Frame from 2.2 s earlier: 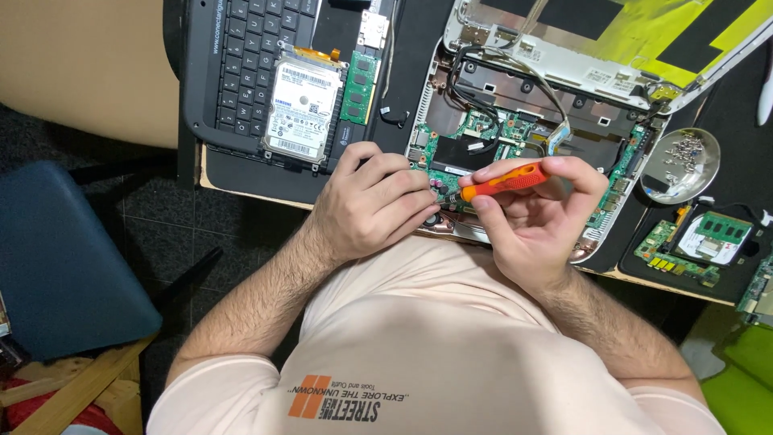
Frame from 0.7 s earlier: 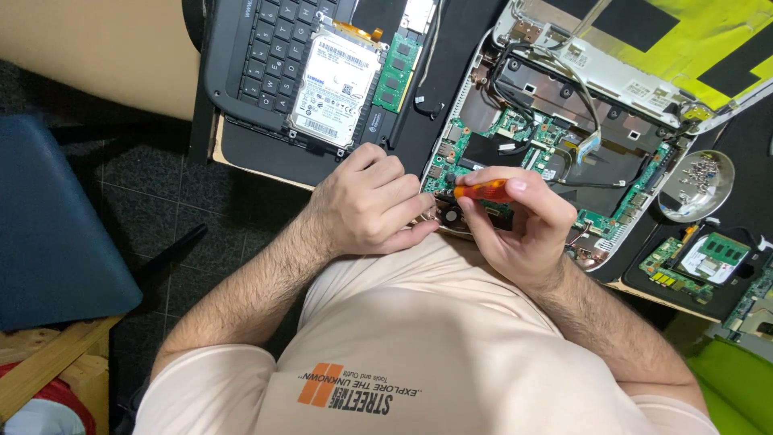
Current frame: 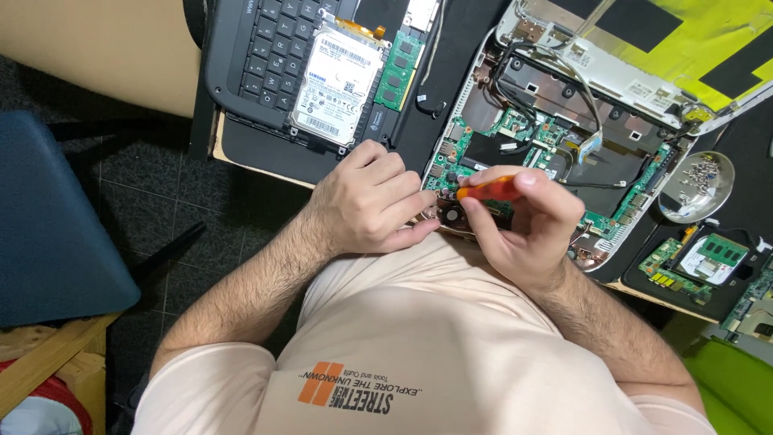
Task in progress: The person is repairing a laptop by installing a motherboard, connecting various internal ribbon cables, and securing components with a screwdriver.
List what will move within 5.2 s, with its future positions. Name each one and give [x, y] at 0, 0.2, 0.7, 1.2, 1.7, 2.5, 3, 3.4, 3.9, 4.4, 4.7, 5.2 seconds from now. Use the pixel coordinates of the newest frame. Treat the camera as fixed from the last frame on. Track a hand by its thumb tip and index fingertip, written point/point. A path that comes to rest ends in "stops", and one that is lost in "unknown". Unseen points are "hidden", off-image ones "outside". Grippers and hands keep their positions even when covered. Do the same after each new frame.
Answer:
orange-red screwdriver: [490, 190] [499, 186] [497, 192] [482, 203] [473, 204] [457, 203] [457, 203] [452, 210] [460, 203] [458, 205] [461, 202] [466, 212]
left hand: [445, 218]/[431, 198] [444, 203]/[437, 190] [442, 195]/[436, 193] [443, 210]/[429, 197] [443, 214]/[426, 199] [442, 215]/[425, 197] [444, 217]/[421, 200] [446, 224]/[427, 199] [451, 228]/[424, 199] [453, 237]/[419, 204] [456, 240]/[422, 201] [463, 233]/[437, 197]
right hand: [466, 200]/[521, 180] [484, 192]/[539, 169] [476, 202]/[541, 185] [465, 207]/[512, 204] [457, 209]/[488, 206] [450, 205]/[459, 206] [439, 211]/[451, 209] [447, 212]/[453, 218] [443, 206]/[459, 202] [446, 210]/[456, 211] [442, 203]/[463, 204] [458, 220]/[457, 218]

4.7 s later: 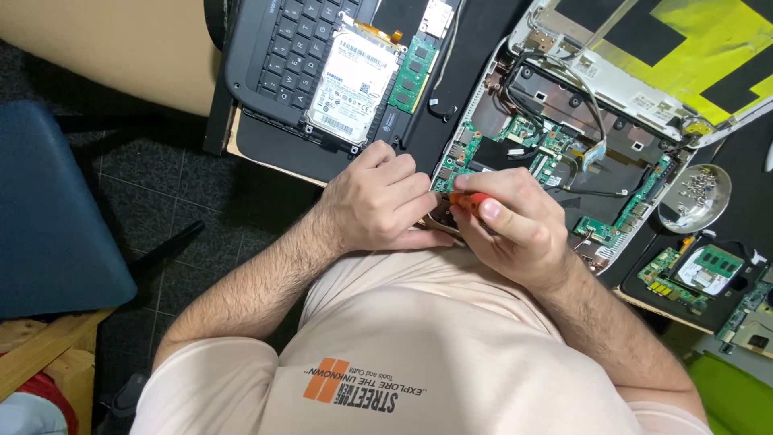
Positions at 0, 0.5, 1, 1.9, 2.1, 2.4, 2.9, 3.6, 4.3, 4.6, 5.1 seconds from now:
orange-red screwdriver: [470, 202] [475, 211] [631, 273] outside outside outside outside outside outside [713, 199] [693, 203]
left hand: [462, 240]/[430, 201] [471, 233]/[445, 198] [478, 196]/[487, 197] [501, 182]/[489, 193] [499, 182]/[489, 193] [499, 184]/[492, 195] [498, 182]/[490, 195] [495, 180]/[488, 193] [517, 189]/[517, 183] [585, 209]/[580, 186] [578, 201]/[579, 196]
right hand: [450, 203]/[473, 203] [467, 219]/[467, 216] [591, 271]/[676, 283] [769, 221]/outside [757, 215]/outside [741, 206]/outside [764, 223]/outside [744, 211]/outside [766, 214]/outside [671, 205]/outside [647, 212]/[759, 194]

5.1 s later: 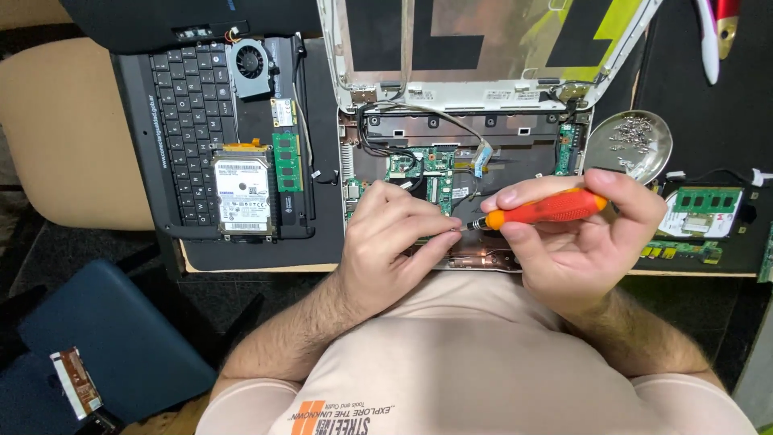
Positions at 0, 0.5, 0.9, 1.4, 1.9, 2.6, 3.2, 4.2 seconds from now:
orange-red screwdriver: [543, 209] [545, 226] [528, 231] [490, 194] [403, 155] stops
left hand: [458, 229]/[455, 225] [457, 231]/[456, 230] [452, 229]/[449, 224] [407, 204]/[379, 174] [413, 202]/[374, 163] [410, 195]/[374, 161] stops
right hand: [512, 227]/[594, 184] [507, 237]/[609, 226] [488, 237]/[589, 231] [465, 204]/[544, 185] [402, 163]/[418, 155] [396, 158]/[410, 157] stops

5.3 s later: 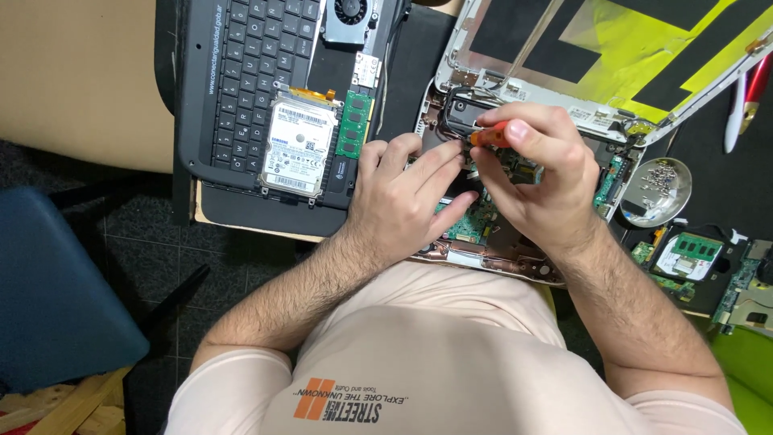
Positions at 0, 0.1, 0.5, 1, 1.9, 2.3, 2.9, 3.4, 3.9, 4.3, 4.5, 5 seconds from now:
orange-red screwdriver: [492, 137] [491, 132] [477, 143] [492, 137] [486, 134] [497, 130] [491, 141] [487, 138] [497, 138] [489, 137] stops
right hand: [478, 142]/[513, 129] [483, 134]/[512, 122] [481, 142]/[495, 142] [482, 135]/[506, 127] [471, 133]/[496, 118] [486, 129]/[522, 114] [476, 139]/[501, 130] [468, 137]/[495, 127] [483, 138]/[515, 129] [476, 141]/[505, 128] [479, 139]/[511, 127] [479, 134]/[513, 121]

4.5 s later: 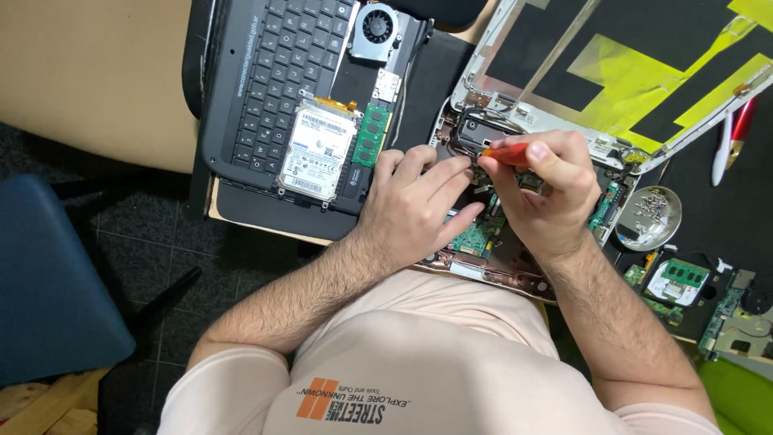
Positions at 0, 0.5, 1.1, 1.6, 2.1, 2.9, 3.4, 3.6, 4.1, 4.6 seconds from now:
orange-red screwdriver: [508, 153] [504, 152] [505, 160] [506, 155] [499, 168] [555, 160] [562, 226] [564, 229] [569, 242] [570, 253]
left hand: [480, 200]/[469, 175] [480, 201]/[468, 176] [478, 200]/[468, 174] [481, 200]/[469, 175] [480, 201]/[469, 174] [485, 202]/[472, 185] [508, 228]/[504, 220] [513, 233]/[508, 223] [518, 245]/[515, 234] [520, 250]/[525, 250]
right hand: [491, 157]/[524, 147] [491, 152]/[525, 141] [484, 164]/[519, 151] [491, 158]/[524, 147] [484, 161]/[512, 161] [522, 162]/[601, 153] [538, 225]/[582, 217] [539, 227]/[581, 219] [541, 244]/[579, 241] [547, 254]/[583, 251]

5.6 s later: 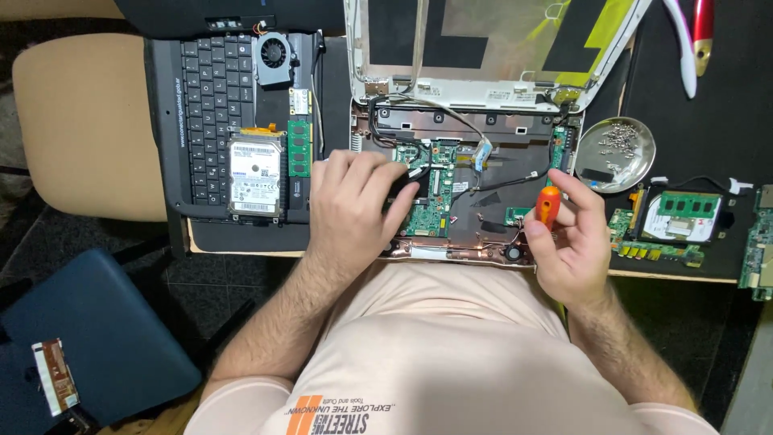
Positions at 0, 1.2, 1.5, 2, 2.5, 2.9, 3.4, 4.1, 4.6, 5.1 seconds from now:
orange-red screwdriver: [547, 208] [522, 203] stops
small laptop cooling fan: [274, 58] [274, 58] [275, 58] [269, 94] [270, 91] [347, 155] [381, 157] [380, 154] stops
left hand: [415, 181]/[403, 169] [303, 87]/[248, 70] [290, 78]/[253, 50] [276, 119]/[247, 80] [281, 112]/[243, 66] [336, 170]/[338, 138] [363, 173]/[369, 161] [374, 170]/[375, 153] [369, 164]/[370, 159] [362, 159]/[361, 158]
right hand: [533, 218]/[555, 172] [509, 215]/[524, 176] [508, 216]/[521, 180] [510, 214]/[525, 177] stops

